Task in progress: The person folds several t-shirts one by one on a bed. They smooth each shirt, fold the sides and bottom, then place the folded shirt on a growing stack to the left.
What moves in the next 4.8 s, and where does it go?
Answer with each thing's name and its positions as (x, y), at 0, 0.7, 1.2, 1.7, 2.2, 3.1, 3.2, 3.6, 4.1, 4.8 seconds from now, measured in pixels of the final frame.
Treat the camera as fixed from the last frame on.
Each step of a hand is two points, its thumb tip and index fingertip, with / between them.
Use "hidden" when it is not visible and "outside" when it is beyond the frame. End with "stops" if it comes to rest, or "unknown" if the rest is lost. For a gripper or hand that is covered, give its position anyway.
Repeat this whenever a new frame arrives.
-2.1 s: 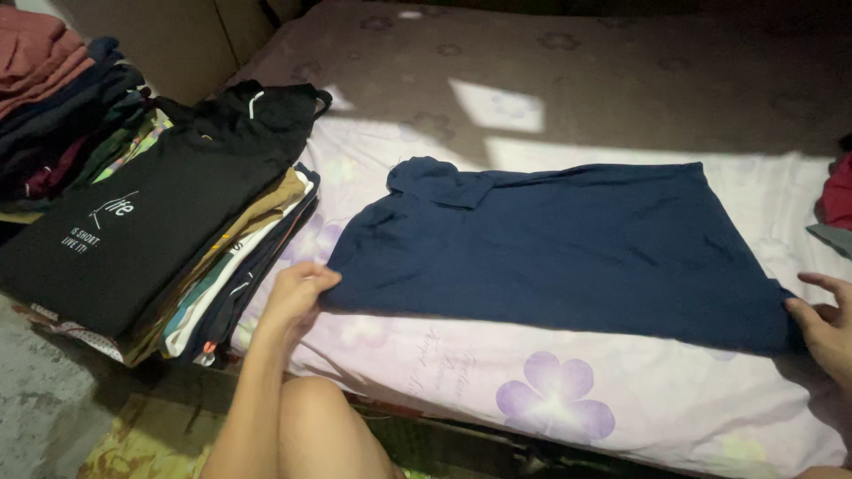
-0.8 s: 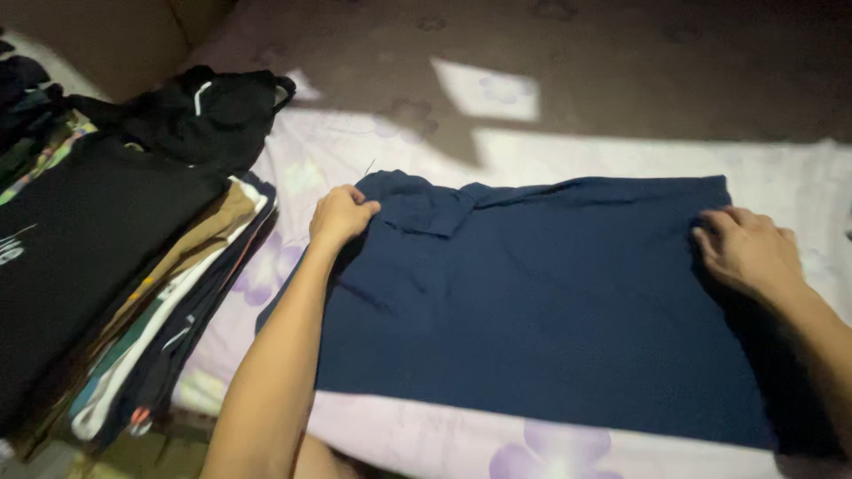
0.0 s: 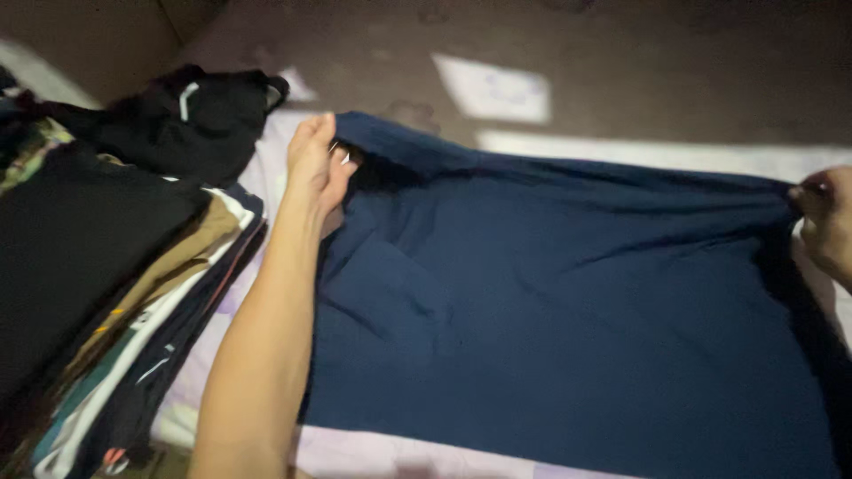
navy t-shirt with astronaut print: (546, 306) (557, 354) (558, 354) (550, 348) (553, 347) (554, 353) (553, 348) (549, 343) (538, 345) (445, 338)
left hand: (328, 111)/(333, 112) (360, 336)/(343, 316) (290, 265)/(287, 264) (350, 213)/(329, 220) (306, 204)/(302, 203) (378, 299)/(367, 264) (394, 336)/(383, 288) (380, 336)/(369, 294) (439, 307)/(426, 272) (326, 233)/(354, 226)
right hand: (797, 186)/(802, 197) (788, 320)/(820, 326) (832, 315)/(850, 311) (772, 293)/(789, 294) (788, 278)/(807, 284) (724, 305)/(744, 280) (729, 306)/(750, 277) (767, 324)/(816, 339) (735, 305)/(740, 290) (333, 314)/(337, 263)

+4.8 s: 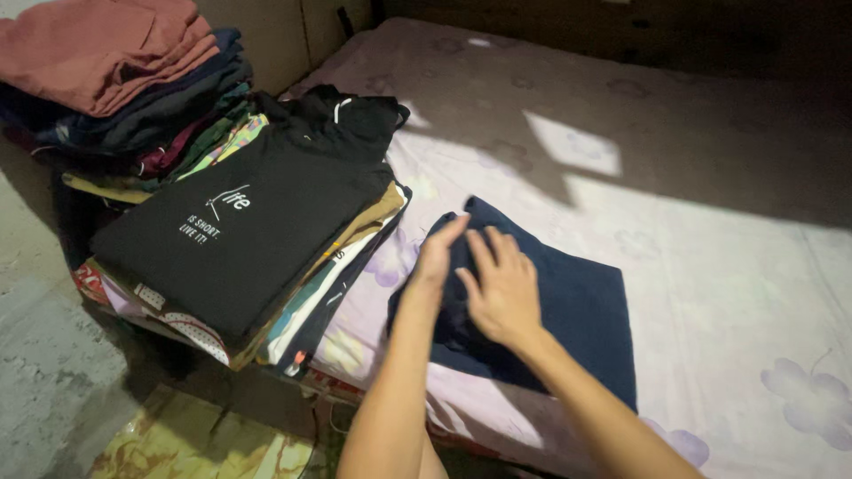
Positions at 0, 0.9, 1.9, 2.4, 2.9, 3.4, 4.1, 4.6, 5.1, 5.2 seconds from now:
navy t-shirt with astronaut print: (546, 313) (524, 281) (196, 170) (258, 183) (289, 245) (236, 226) (208, 221) stops
left hand: (457, 218)/(475, 218) (432, 279)/(431, 259) outside (119, 32)/(68, 0) (283, 180)/(266, 155) (391, 167)/(378, 148) (739, 275)/(722, 259) (845, 363)/(827, 348) outside (836, 342)/(841, 329)
right hand: (463, 277)/(472, 239) (508, 246)/(499, 248) (215, 7)/(195, 7) (318, 87)/(308, 97) (388, 175)/(411, 153) (514, 204)/(507, 203) outside outside outside outside

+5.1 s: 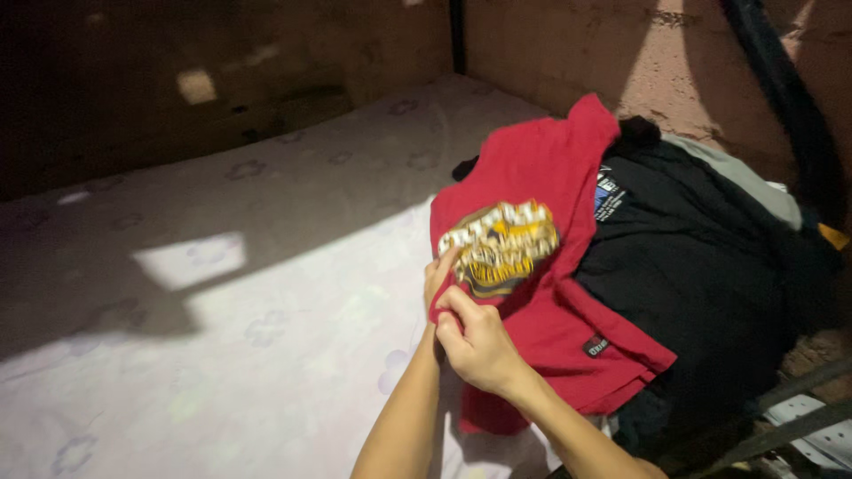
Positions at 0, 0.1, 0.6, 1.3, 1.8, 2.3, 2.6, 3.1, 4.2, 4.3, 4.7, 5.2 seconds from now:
red t-shirt with Tribal logo: (539, 266) (531, 269) (319, 308) (121, 434) outside outside outside (266, 410) (253, 439) (253, 444) (263, 447) (283, 415)
left hand: (468, 283)/(454, 253) (443, 288)/(443, 275) (166, 286)/(142, 276) outside unknown
right hand: (447, 316)/(446, 318) (439, 312)/(438, 315) (426, 269)/(410, 244) (323, 224)/(307, 192) (376, 183)/(365, 153) (430, 208)/(405, 189) (441, 307)/(431, 305) (399, 268)/(425, 230) (472, 362)/(497, 349) (472, 363)/(498, 349) (442, 328)/(455, 310) (374, 267)/(379, 237)

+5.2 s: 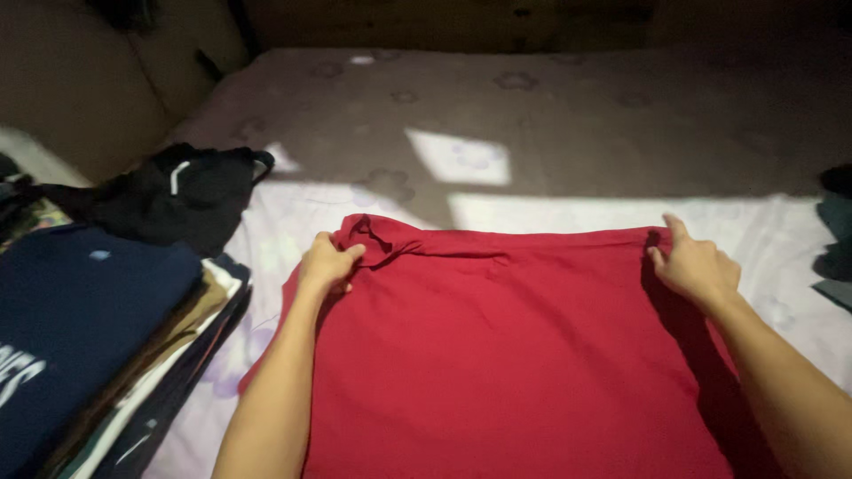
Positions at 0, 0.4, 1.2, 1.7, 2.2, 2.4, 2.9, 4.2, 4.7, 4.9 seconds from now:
red t-shirt with Tribal logo: (506, 359) (512, 344) (511, 348) (515, 344) (519, 340) (515, 331) (522, 302) (521, 406) (522, 401) (528, 397)
left hand: (355, 249)/(332, 245) (356, 169)/(353, 166) (314, 332)/(299, 297) outside/(282, 468) (247, 418)/(267, 403) (250, 379)/(267, 369) (308, 285)/(295, 292) (323, 389)/(331, 349) (352, 368)/(340, 356) (332, 306)/(324, 305)
right hand: (653, 253)/(671, 221) (682, 226)/(689, 225) (708, 361)/(720, 316) (802, 470)/(793, 441) (810, 436)/(802, 408) (801, 428)/(794, 403) (747, 335)/(760, 332) (720, 478)/(718, 435) (698, 399)/(701, 380) (723, 343)/(739, 334)

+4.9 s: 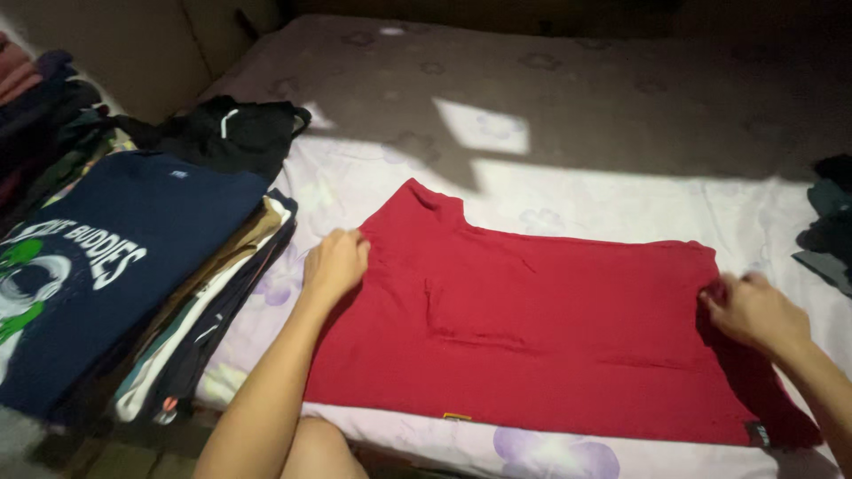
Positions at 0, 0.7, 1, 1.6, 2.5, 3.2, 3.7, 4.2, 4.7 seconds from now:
red t-shirt with Tribal logo: (532, 333) (534, 333) (529, 351) (530, 353) (530, 349) (534, 348) (531, 347) (472, 341) (408, 332)
left hand: (368, 244)/(360, 244) (385, 199)/(386, 199) (298, 224)/(300, 233) (363, 337)/(359, 342) (345, 260)/(331, 261) (428, 294)/(412, 256) (422, 304)/(405, 267) (426, 284)/(429, 277) (357, 280)/(350, 256)
right hand: (705, 298)/(721, 293) (700, 267)/(705, 259) (775, 295)/(777, 298) (723, 334)/(736, 316) (697, 310)/(714, 311) (675, 326)/(691, 298) (731, 340)/(744, 340) (520, 290)/(529, 270) (366, 324)/(367, 277)

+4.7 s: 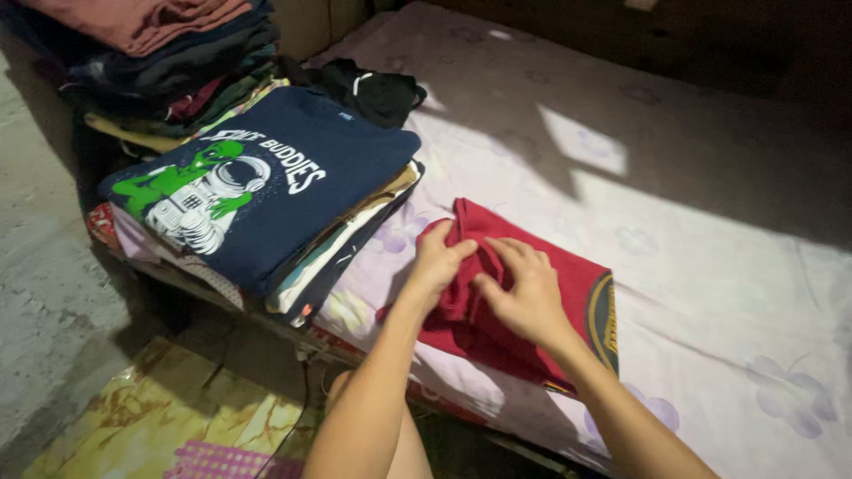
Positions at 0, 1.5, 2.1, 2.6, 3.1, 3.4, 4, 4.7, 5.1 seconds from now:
red t-shirt with Tribal logo: (513, 299) (530, 274) (472, 231) (218, 182) (248, 138) (284, 181) (279, 183) stops
left hand: (473, 243)/(466, 222) (466, 239)/(467, 219) (425, 142)/(401, 124) outside (192, 5)/outside (268, 79)/(244, 69) (312, 96)/(300, 94) (546, 227)/(536, 226) (665, 276)/(653, 275)
right hand: (481, 282)/(491, 241) (587, 222)/(550, 218) (564, 161)/(544, 152) (349, 29)/(318, 50) (346, 64)/(327, 79) (390, 95)/(376, 113) (462, 162)/(468, 148) (726, 290)/(725, 276) outside

